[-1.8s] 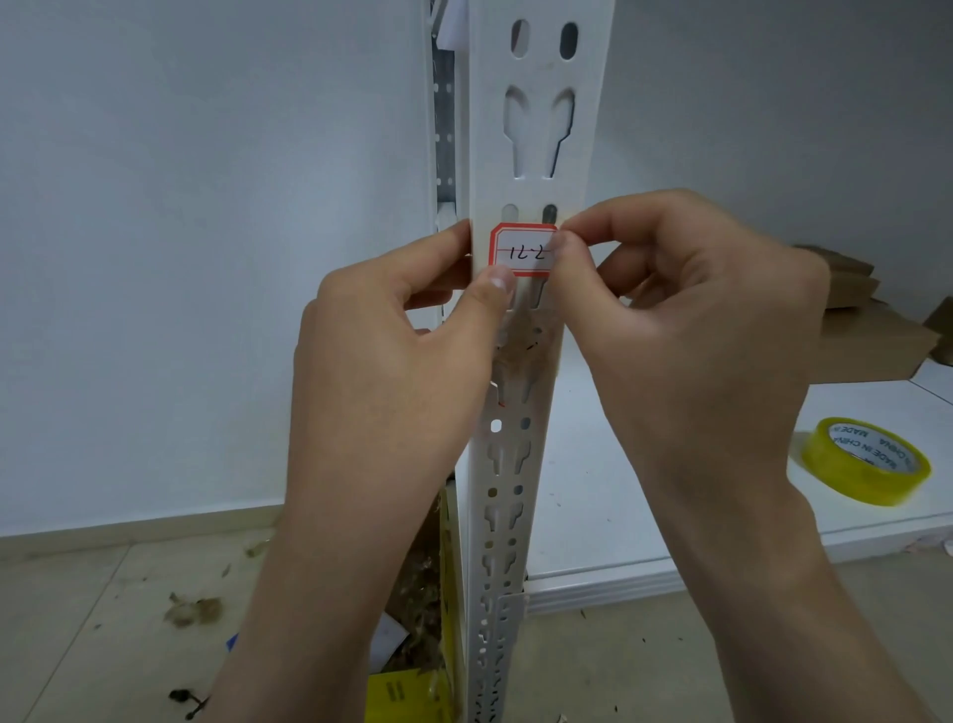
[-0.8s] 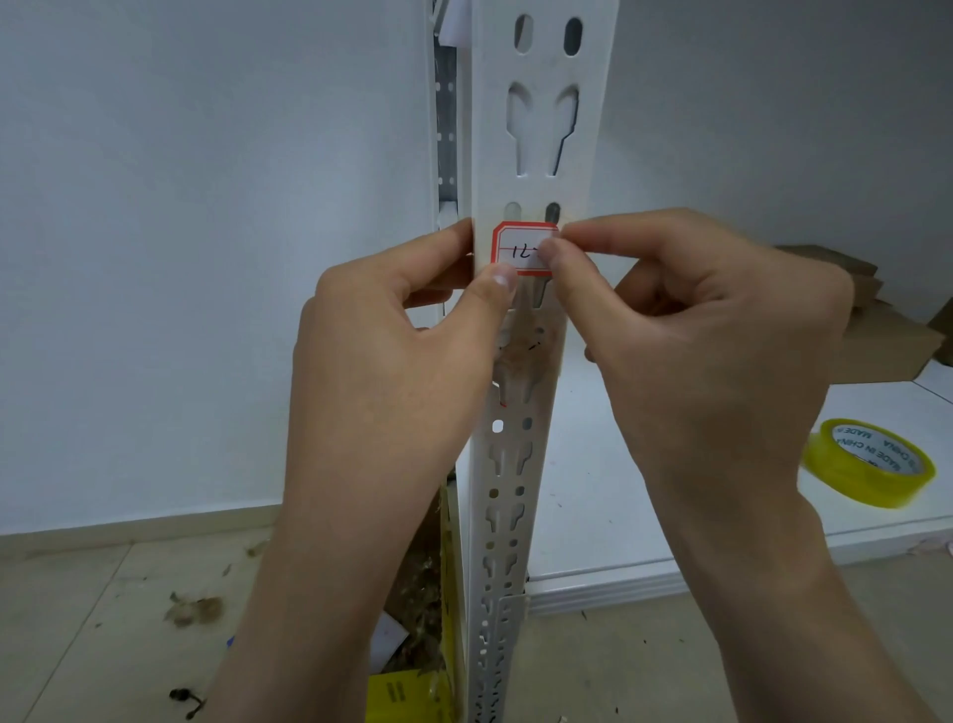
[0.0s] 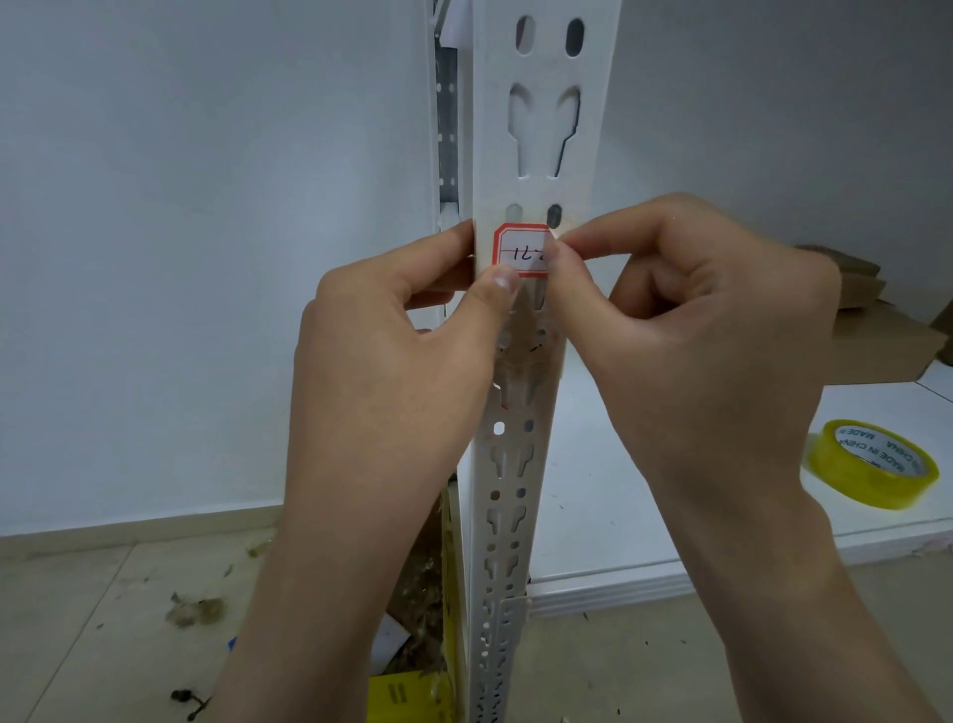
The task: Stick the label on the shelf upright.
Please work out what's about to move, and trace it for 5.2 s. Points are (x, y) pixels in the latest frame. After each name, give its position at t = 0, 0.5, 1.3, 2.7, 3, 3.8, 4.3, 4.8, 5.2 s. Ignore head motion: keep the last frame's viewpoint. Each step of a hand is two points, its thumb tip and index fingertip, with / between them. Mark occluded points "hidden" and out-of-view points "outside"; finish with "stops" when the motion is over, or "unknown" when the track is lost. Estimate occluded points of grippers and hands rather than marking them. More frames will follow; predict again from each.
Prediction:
right hand: (552, 232)/(562, 248) (587, 240)/(592, 237) (552, 233)/(565, 253) (563, 243)/(571, 255) (553, 240)/(562, 256) (615, 238)/(603, 256) (550, 250)/(558, 275) (543, 246)/(556, 270) (606, 229)/(580, 294)

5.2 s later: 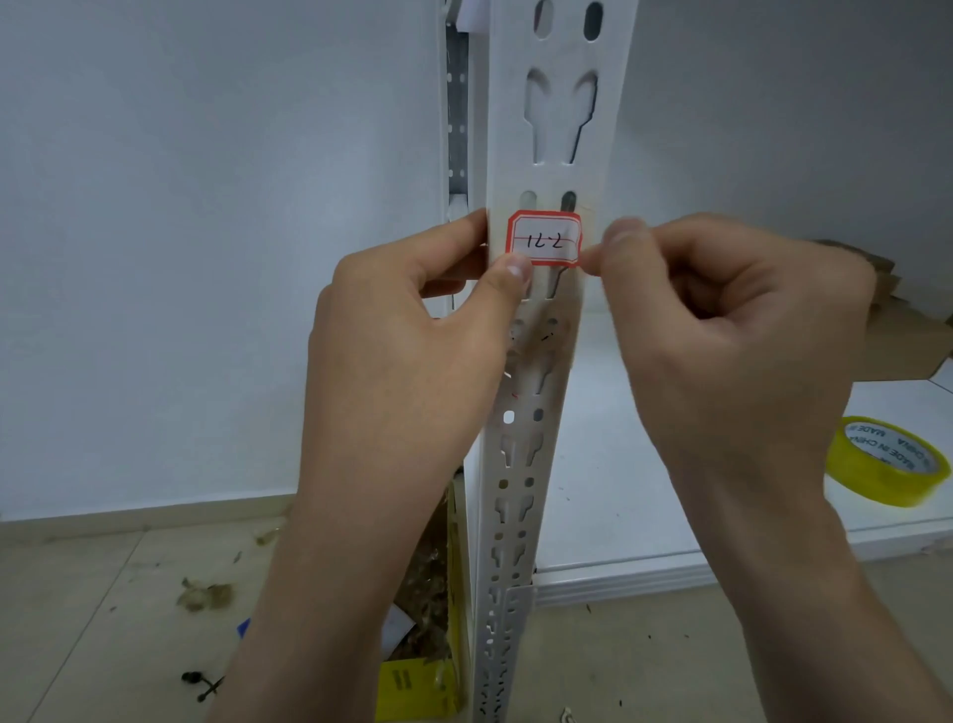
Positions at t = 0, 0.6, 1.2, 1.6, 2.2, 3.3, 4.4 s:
red-bordered label marked 12-2: (543, 239) (541, 237) (542, 236) (536, 237) (532, 236) (526, 232) (521, 230)
left hand: (515, 243)/(508, 194) (519, 242)/(512, 190) (504, 235)/(522, 191) (504, 235)/(506, 191) (502, 234)/(497, 189) (506, 238)/(520, 193) (496, 229)/(517, 196)
right hand: (620, 216)/(593, 282) (620, 250)/(565, 245) (557, 231)/(579, 221) (562, 232)/(569, 243) (552, 237)/(563, 254) (537, 243)/(553, 272) (527, 248)/(544, 273)

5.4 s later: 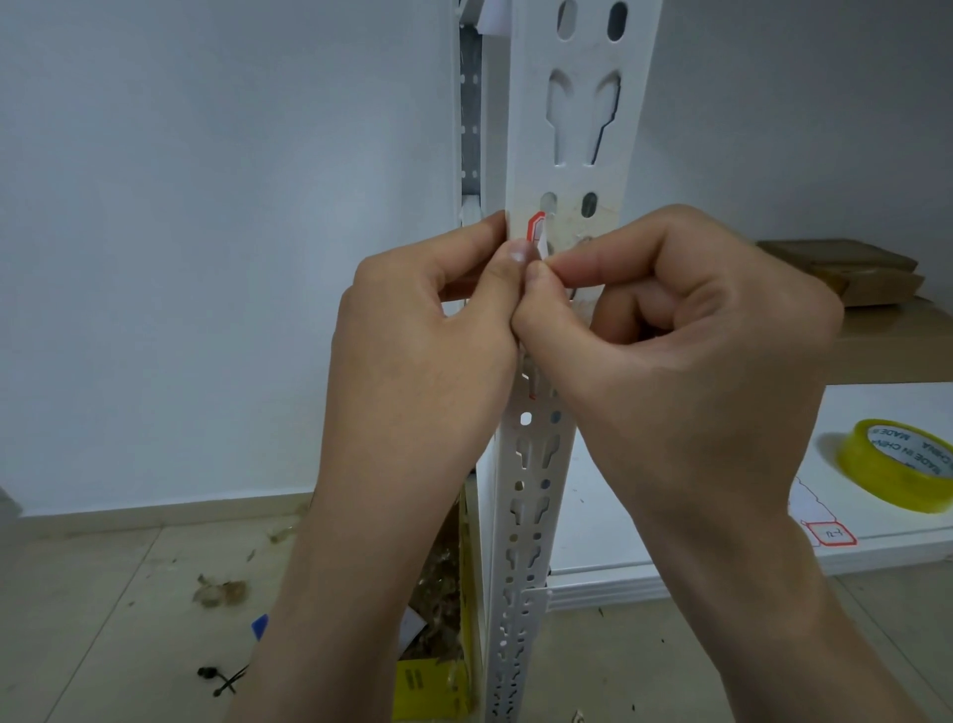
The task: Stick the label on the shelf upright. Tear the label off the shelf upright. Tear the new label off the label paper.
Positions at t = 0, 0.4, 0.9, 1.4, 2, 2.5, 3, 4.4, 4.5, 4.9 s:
red-bordered label marked 12-2: (538, 234) (534, 234) (533, 237) (534, 240) (603, 246) (715, 230) (690, 253) hidden hidden hidden
left hand: (515, 233)/(544, 206) (517, 234)/(542, 205) (519, 232)/(540, 203) (522, 230)/(542, 205) (541, 224)/(584, 247) (567, 206)/(565, 227) (628, 204)/(547, 220) (642, 503)/(653, 468) (630, 514)/(647, 465) (629, 505)/(639, 454)
right hand: (544, 262)/(561, 288) (545, 260)/(561, 291) (545, 262)/(561, 295) (544, 265)/(561, 298) (607, 219)/(636, 258) (707, 210)/(720, 244) (687, 226)/(690, 266) (650, 534)/(663, 527) (649, 545)/(657, 536) (639, 540)/(649, 536)

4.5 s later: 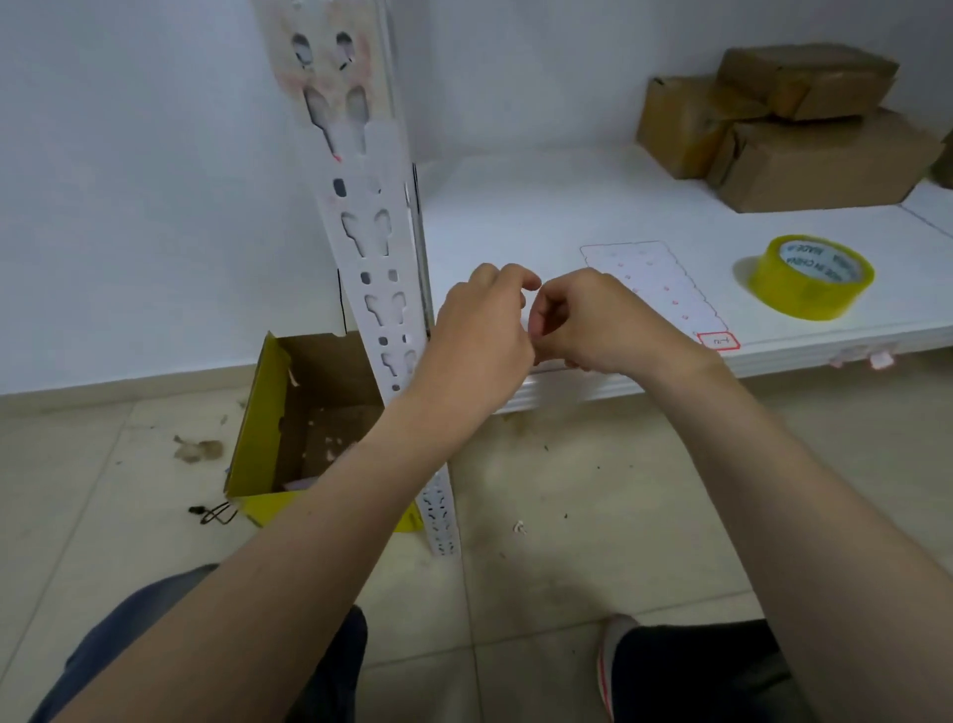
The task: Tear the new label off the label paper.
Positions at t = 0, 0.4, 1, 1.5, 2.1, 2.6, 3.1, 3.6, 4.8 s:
red-bordered label marked 12-2: hidden hidden (564, 363) (547, 362) (528, 360) stops
red-bordered label marked 12-3: (718, 341) (718, 341) hidden hidden (635, 255) (628, 229) (610, 221) (610, 222) (626, 237)
white label backing sheet: (655, 285) (655, 285) (655, 285) (646, 265) (606, 230) (610, 200) (598, 182) (593, 177) (590, 212)
left hand: (510, 321)/(534, 276) (516, 317)/(533, 269) (530, 301)/(561, 269) (610, 274)/(607, 304) (552, 243)/(560, 242) (590, 227)/(598, 235) (590, 224)/(603, 232) (591, 221)/(605, 246) (581, 230)/(589, 237)
right hand: (535, 353)/(539, 343) (529, 352)/(533, 344) (566, 361)/(604, 307) (645, 288)/(639, 287) (652, 239)/(672, 219) (662, 215)/(670, 204) (625, 221)/(625, 216) (619, 222)/(626, 222) (652, 221)/(645, 238)

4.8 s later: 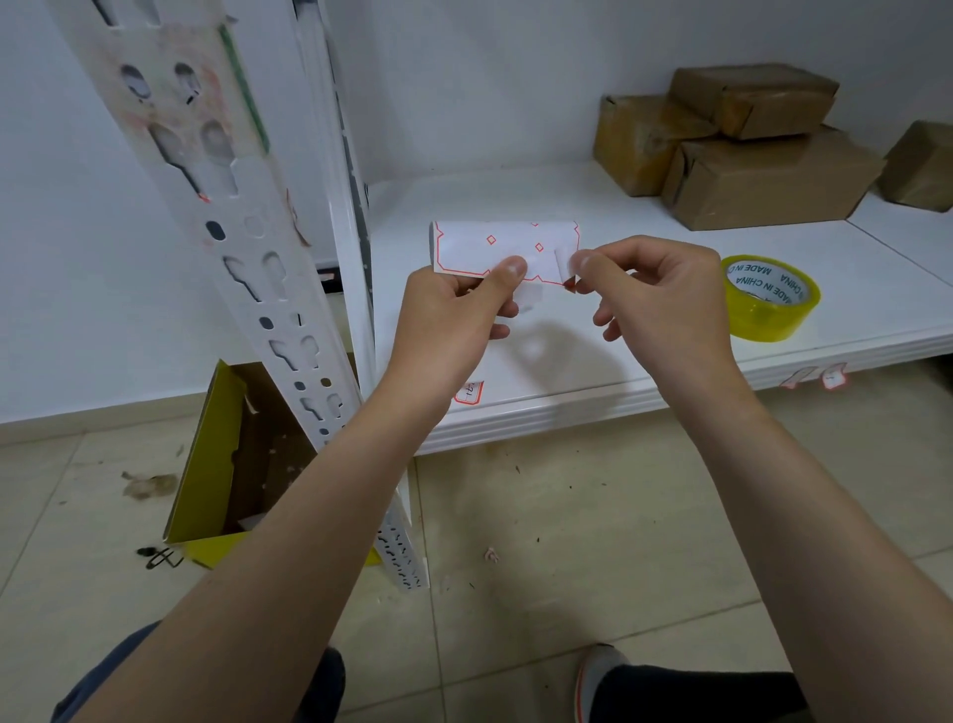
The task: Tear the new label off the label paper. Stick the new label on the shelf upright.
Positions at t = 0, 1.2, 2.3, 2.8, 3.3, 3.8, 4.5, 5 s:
red-bordered label marked 12-3: (567, 264) (640, 262) (342, 39) outside outside outside outside outside
white label backing sheet: (503, 249) (550, 284) (424, 292) stops
left hand: (511, 261)/(521, 268) (577, 325)/(605, 330) (264, 67)/(328, 96) outside outside outside outside outside
right hand: (584, 252)/(576, 269) (664, 252)/(651, 266) (349, 73)/(352, 87) outside outside outside outside outside

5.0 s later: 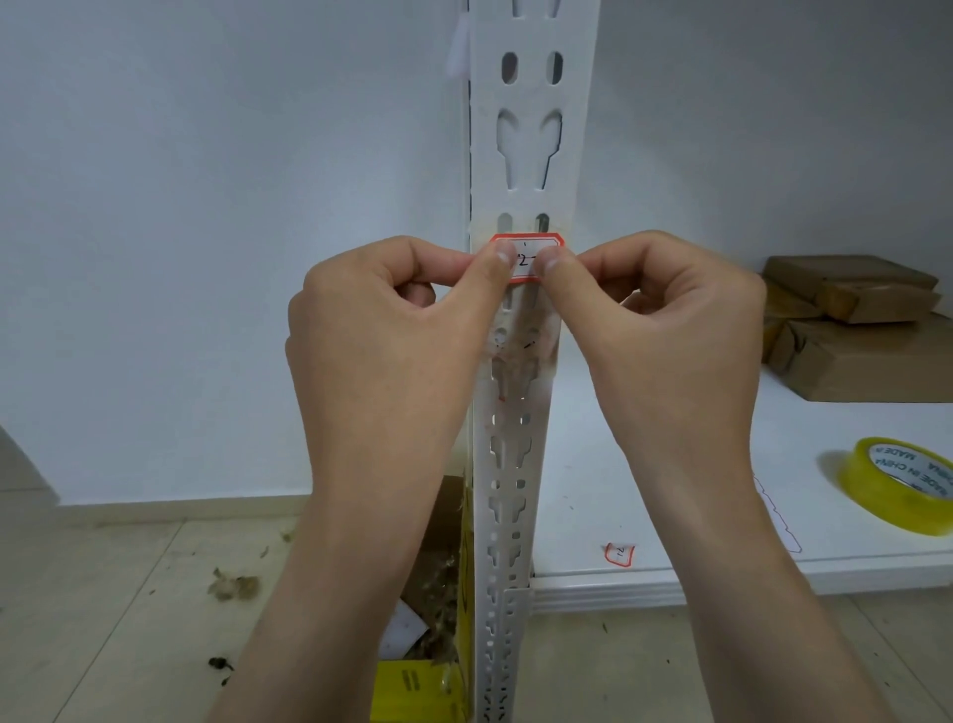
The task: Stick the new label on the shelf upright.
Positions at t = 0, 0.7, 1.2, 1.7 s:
left hand: (510, 224)/(487, 297) (502, 216)/(510, 225) (500, 251)/(501, 222) (503, 211)/(501, 239)
right hand: (548, 239)/(556, 280) (548, 213)/(565, 219) (534, 260)/(562, 230) (547, 233)/(561, 254)

